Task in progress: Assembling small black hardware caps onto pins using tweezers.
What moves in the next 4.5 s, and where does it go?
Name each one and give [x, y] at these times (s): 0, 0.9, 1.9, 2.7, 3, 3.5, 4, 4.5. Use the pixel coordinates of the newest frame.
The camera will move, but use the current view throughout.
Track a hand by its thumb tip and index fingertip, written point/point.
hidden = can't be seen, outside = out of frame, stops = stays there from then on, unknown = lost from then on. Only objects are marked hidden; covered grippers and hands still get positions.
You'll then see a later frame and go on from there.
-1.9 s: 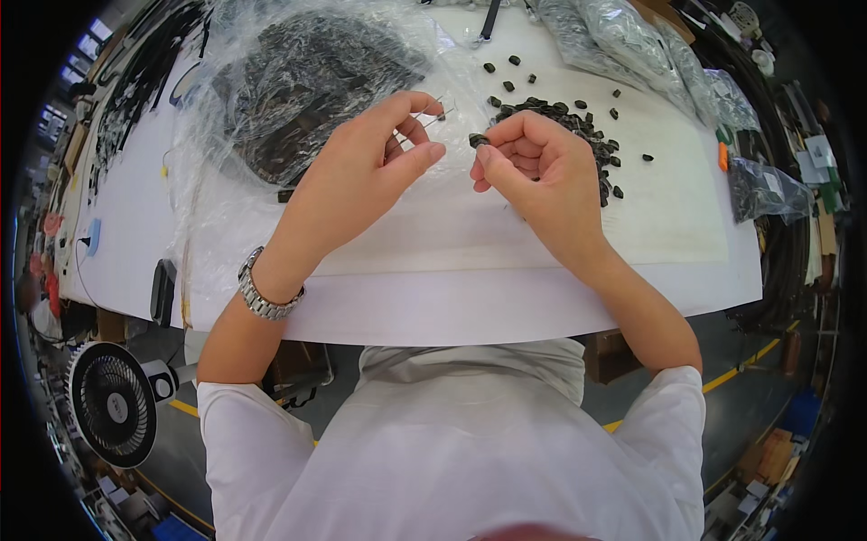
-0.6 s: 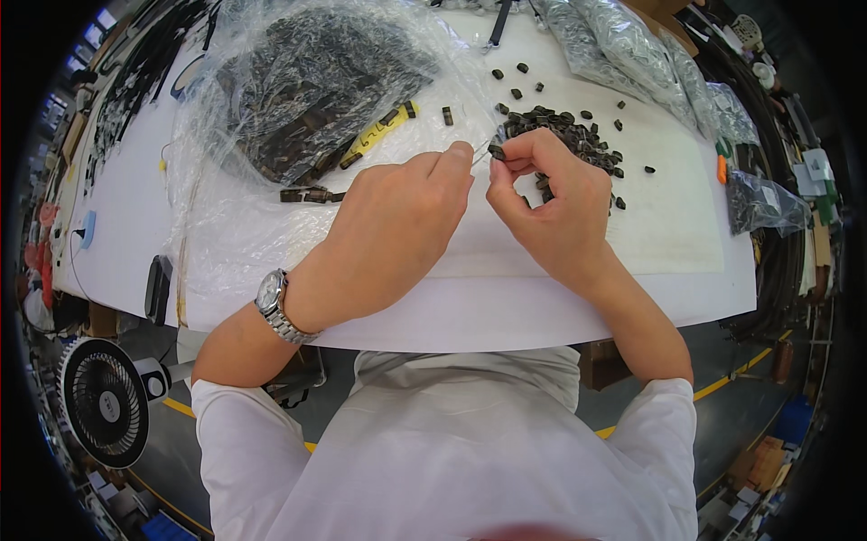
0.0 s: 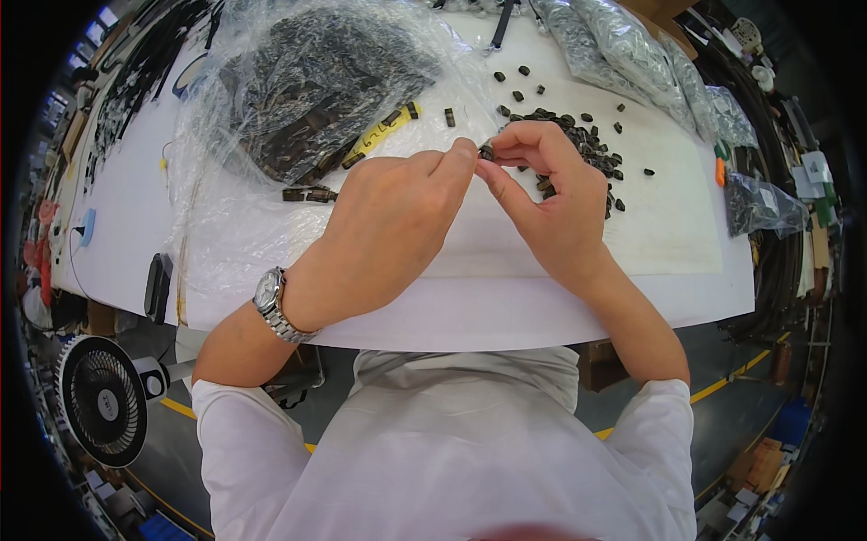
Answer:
metal tweezers: [475, 154] [462, 185] [464, 172] [457, 188] [455, 192] [457, 190] [449, 228] [453, 183]
small black loop cap: [486, 153] [480, 181] [484, 172] [475, 186] [469, 195] [470, 190] [468, 227] [470, 182]
left hand: [450, 185]/[469, 148] [451, 197]/[447, 202] [447, 197]/[445, 177] [438, 188]/[446, 182] [446, 188]/[438, 191] [442, 189]/[437, 192] [438, 236]/[430, 246] [446, 189]/[449, 215]
right hand: [483, 164]/[500, 149] [491, 186]/[464, 178] [483, 186]/[484, 157] [489, 193]/[471, 165] [483, 199]/[458, 175] [476, 195]/[466, 188] [480, 225]/[461, 225] [489, 183]/[469, 180]

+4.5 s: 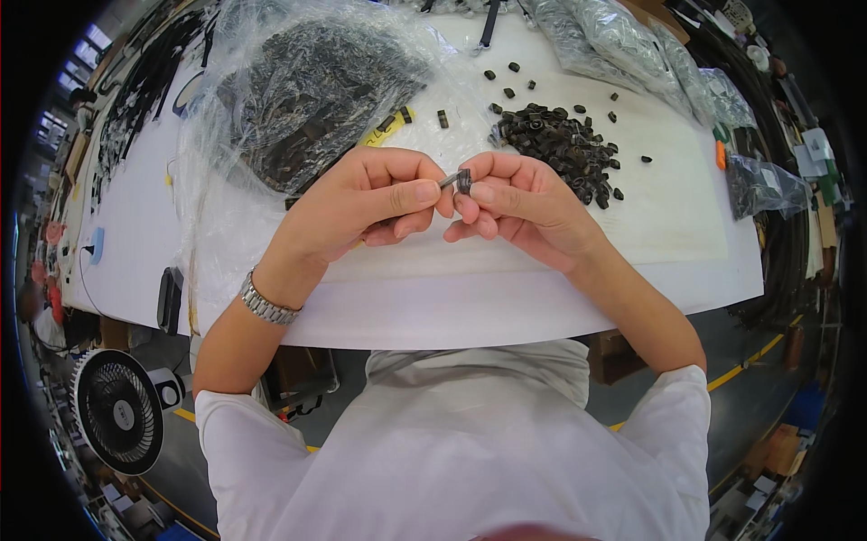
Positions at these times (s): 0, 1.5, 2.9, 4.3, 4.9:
metal tweezers: [446, 183] [372, 130] [429, 143] [424, 149] [427, 151]
small black loop cap: [443, 119] [443, 119] [474, 168] [467, 162] [455, 163]
left hand: [439, 189]/[445, 214] [396, 134]/[396, 137] [466, 170]/[463, 156] [461, 173]/[452, 174] [449, 173]/[433, 173]
right hand: [482, 180]/[462, 179] [529, 150]/[523, 153] [489, 157]/[474, 162] [483, 163]/[481, 171] [465, 175]/[473, 174]

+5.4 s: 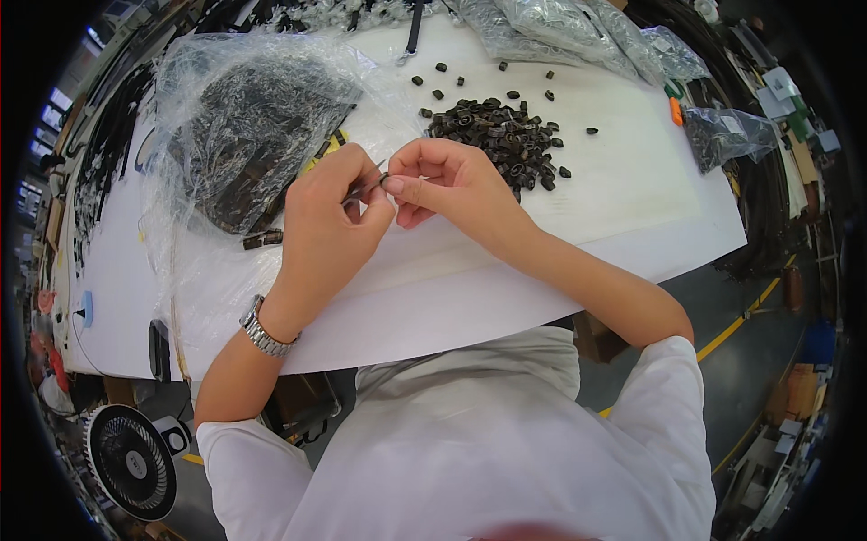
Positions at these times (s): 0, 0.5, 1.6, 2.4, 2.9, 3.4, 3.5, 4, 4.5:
metal tweezers: [360, 192] hidden hidden [370, 203] [332, 171] [342, 193] [362, 202] [325, 161] [397, 174]
small black loop cap: [385, 180] [330, 177] [402, 214] [403, 193] [403, 180] [383, 171] [388, 173] [396, 173] [420, 152]
left hand: [379, 187]/[366, 186] [327, 173]/[329, 172] [399, 217]/[388, 212] [396, 208]/[382, 211] [390, 179]/[404, 176] [372, 182]/[367, 173] [375, 183]/[372, 170] [369, 170]/[372, 160] [396, 194]/[406, 187]
right hand: [393, 183]/[394, 183] [365, 186]/[367, 183] [413, 213]/[416, 214] [407, 208]/[409, 201] [417, 174]/[406, 166] [398, 183]/[389, 166] [399, 185]/[392, 166] [406, 178]/[405, 179] [424, 167]/[433, 158]

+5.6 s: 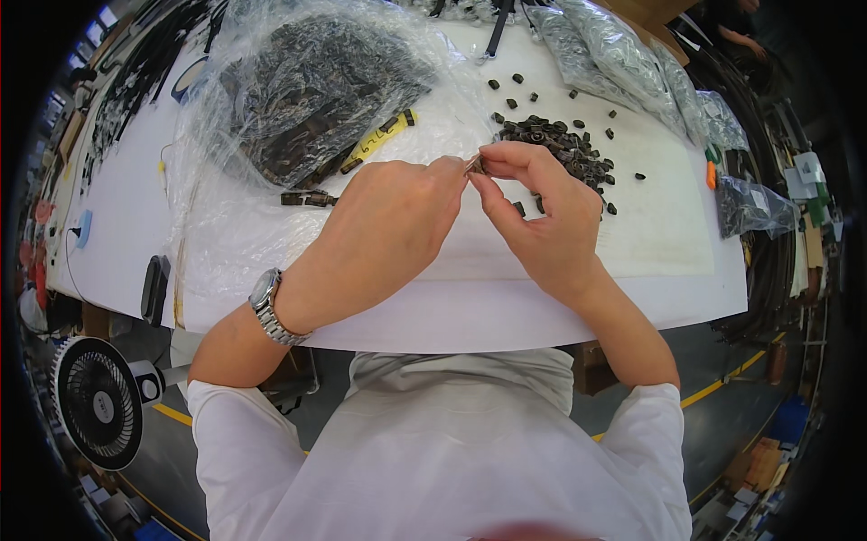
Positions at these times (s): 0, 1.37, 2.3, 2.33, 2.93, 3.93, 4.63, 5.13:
metal tweezers: [467, 168] [480, 195] [378, 123] [377, 123] [409, 119] [438, 148] [440, 147] [456, 159]
small black loop cap: [478, 164] [491, 188] hidden hidden hidden hidden hidden hidden
left hand: [458, 191]/[445, 189] [472, 200]/[457, 237] [408, 135]/[402, 141] [400, 129]/[394, 131] [414, 128]/[417, 123] [472, 177]/[466, 183] [470, 183]/[463, 181] [464, 179]/[452, 174]
right hand: [482, 178]/[493, 153] [508, 182]/[475, 187] [556, 158]/[559, 157] [563, 157]/[566, 154] [494, 182]/[488, 172] [493, 163]/[479, 164] [489, 167]/[476, 164] [480, 164]/[481, 170]

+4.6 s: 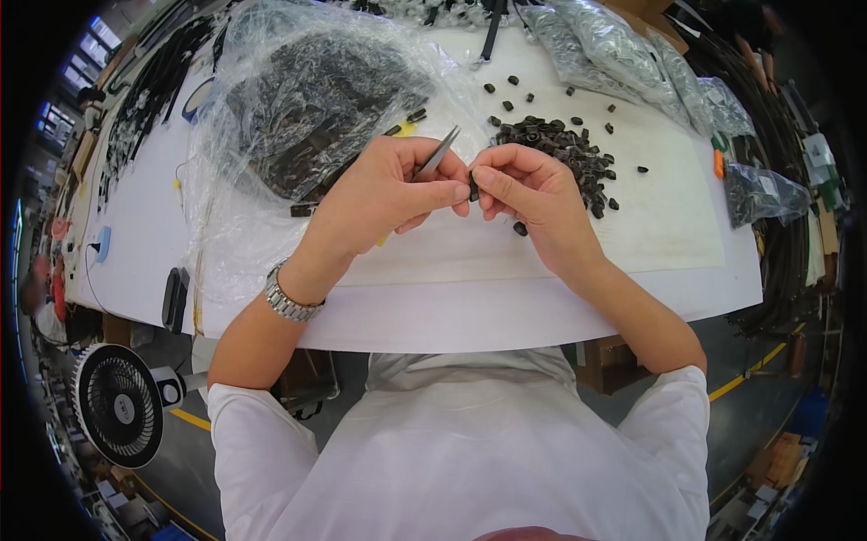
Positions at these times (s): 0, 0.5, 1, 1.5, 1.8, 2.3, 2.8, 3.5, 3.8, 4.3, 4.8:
metal tweezers: [435, 156] [453, 166] [462, 161] [444, 189] [420, 169] [459, 190] [402, 147] [435, 182] [404, 148] [460, 163] [461, 174]
small black loop cap: [473, 187] [471, 175] [469, 177] [467, 179] [478, 201] [474, 201] [473, 161] [464, 167] [459, 172] [492, 146] [491, 148]
left hand: [466, 188]/[460, 187] [462, 185]/[449, 181] [456, 178]/[445, 174] [451, 174]/[442, 172] [461, 193]/[458, 194] [473, 212]/[464, 209] [458, 158]/[467, 158] [451, 172]/[452, 161] [445, 165]/[448, 156] [460, 183]/[470, 185] [460, 188]/[459, 173]
right hand: [484, 172]/[473, 170] [475, 169]/[478, 175] [470, 164]/[466, 171] [479, 172]/[466, 179] [489, 200]/[484, 201] [479, 206]/[483, 200] [481, 163]/[485, 157] [469, 179]/[462, 163] [472, 179]/[463, 177] [499, 157]/[500, 156] [492, 161]/[501, 158]

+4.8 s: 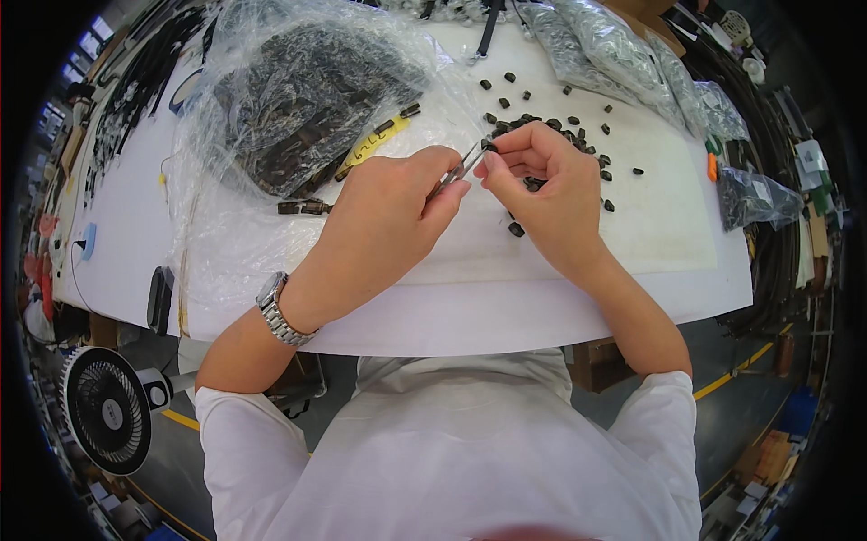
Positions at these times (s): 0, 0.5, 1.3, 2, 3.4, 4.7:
metal tweezers: [457, 170] [461, 166] [463, 156] [461, 171] [437, 144] [428, 142]
small black loop cap: [488, 145] [482, 153] [473, 150] [477, 165] hidden hidden
left hand: [456, 185]/[454, 169] [457, 190]/[458, 166] [449, 183]/[453, 158] [440, 175]/[450, 162] [433, 151]/[430, 163] [457, 168]/[455, 169]
right hand: [489, 158]/[498, 155] [481, 169]/[494, 159] [470, 166]/[485, 137] [482, 173]/[475, 157] [517, 155]/[523, 158] [476, 170]/[472, 170]

